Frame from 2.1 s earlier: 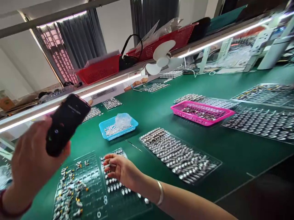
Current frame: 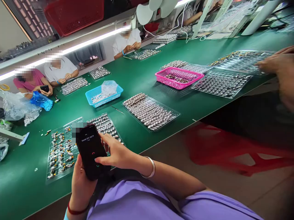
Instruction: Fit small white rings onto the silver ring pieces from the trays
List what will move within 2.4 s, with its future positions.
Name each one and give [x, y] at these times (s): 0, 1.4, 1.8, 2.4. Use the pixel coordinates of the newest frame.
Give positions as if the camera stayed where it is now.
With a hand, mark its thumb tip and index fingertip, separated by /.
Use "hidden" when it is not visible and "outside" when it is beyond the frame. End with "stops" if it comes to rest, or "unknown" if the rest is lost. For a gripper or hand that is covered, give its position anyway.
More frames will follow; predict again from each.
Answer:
black smartphone: [93, 152] [92, 156] [91, 159] [94, 159]
left hand: [82, 155]/[90, 147] [82, 160]/[87, 151] [81, 159]/[89, 152] [84, 162]/[91, 153]
right hand: [97, 161]/[93, 138] [97, 158]/[94, 146] [98, 174]/[93, 149] [97, 163]/[97, 152]

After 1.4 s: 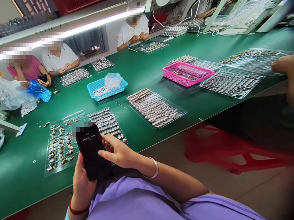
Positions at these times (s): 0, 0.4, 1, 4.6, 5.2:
right hand: [99, 153]/[95, 141] [100, 170]/[95, 143] [99, 158]/[98, 147] [104, 152]/[98, 135] [108, 165]/[99, 143]

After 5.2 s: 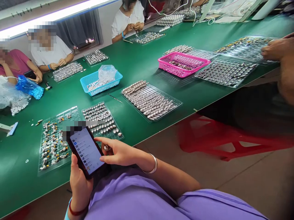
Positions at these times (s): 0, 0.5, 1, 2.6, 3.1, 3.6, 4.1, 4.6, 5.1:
white earbud with stem: [106, 148] [104, 152] [104, 154] hidden hidden hidden [93, 156] [100, 152] [102, 156]
right hand: [101, 161]/[92, 139] [98, 165]/[91, 143] [98, 170]/[91, 145] unknown

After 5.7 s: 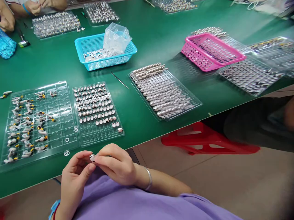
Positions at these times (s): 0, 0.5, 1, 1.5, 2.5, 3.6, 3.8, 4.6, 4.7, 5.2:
white earbud with stem: [92, 158] [94, 157] [97, 162] [97, 163] [97, 165] [97, 167] [97, 168] [95, 167] stops
left hand: [94, 163]/[91, 154] [94, 162]/[97, 163] [96, 163]/[102, 179] [97, 163]/[100, 182] [97, 167]/[100, 182] [99, 167]/[101, 185] [97, 166]/[100, 185] [95, 169]/[98, 188] [95, 169]/[97, 189] [93, 170]/[96, 189]
right hand: [98, 164]/[92, 163] [99, 161]/[93, 155] [98, 164]/[95, 161] [98, 165]/[95, 162] [99, 165]/[95, 166] [100, 163]/[96, 168] [100, 165]/[95, 168] [99, 166]/[94, 169] stops

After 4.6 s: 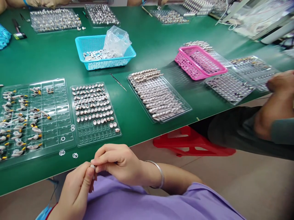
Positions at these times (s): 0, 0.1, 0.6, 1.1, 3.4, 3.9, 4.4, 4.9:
right hand: [97, 166]/[91, 168] [96, 167]/[91, 169] [94, 167]/[90, 170] [96, 164]/[90, 172] [154, 74]/[149, 75] [161, 65]/[163, 61] [120, 107]/[111, 109] [117, 110]/[114, 119]

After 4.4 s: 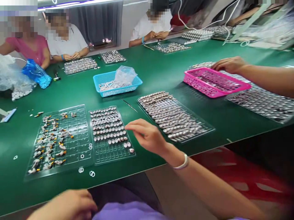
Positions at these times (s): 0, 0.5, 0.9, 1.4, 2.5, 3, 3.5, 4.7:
small white earbud part with wiring: [74, 114] [75, 118] [76, 122] [77, 129] [99, 171] [98, 170] [98, 167] [103, 164]
left hand: [86, 193]/[90, 198] [78, 114]/[75, 110] unknown
right hand: [135, 127]/[126, 129] [132, 130]/[129, 139] [129, 132]/[127, 141] [119, 150]/[114, 149] [106, 172]/[103, 175] [104, 171]/[104, 174] [103, 169]/[101, 170] [104, 166]/[105, 167]

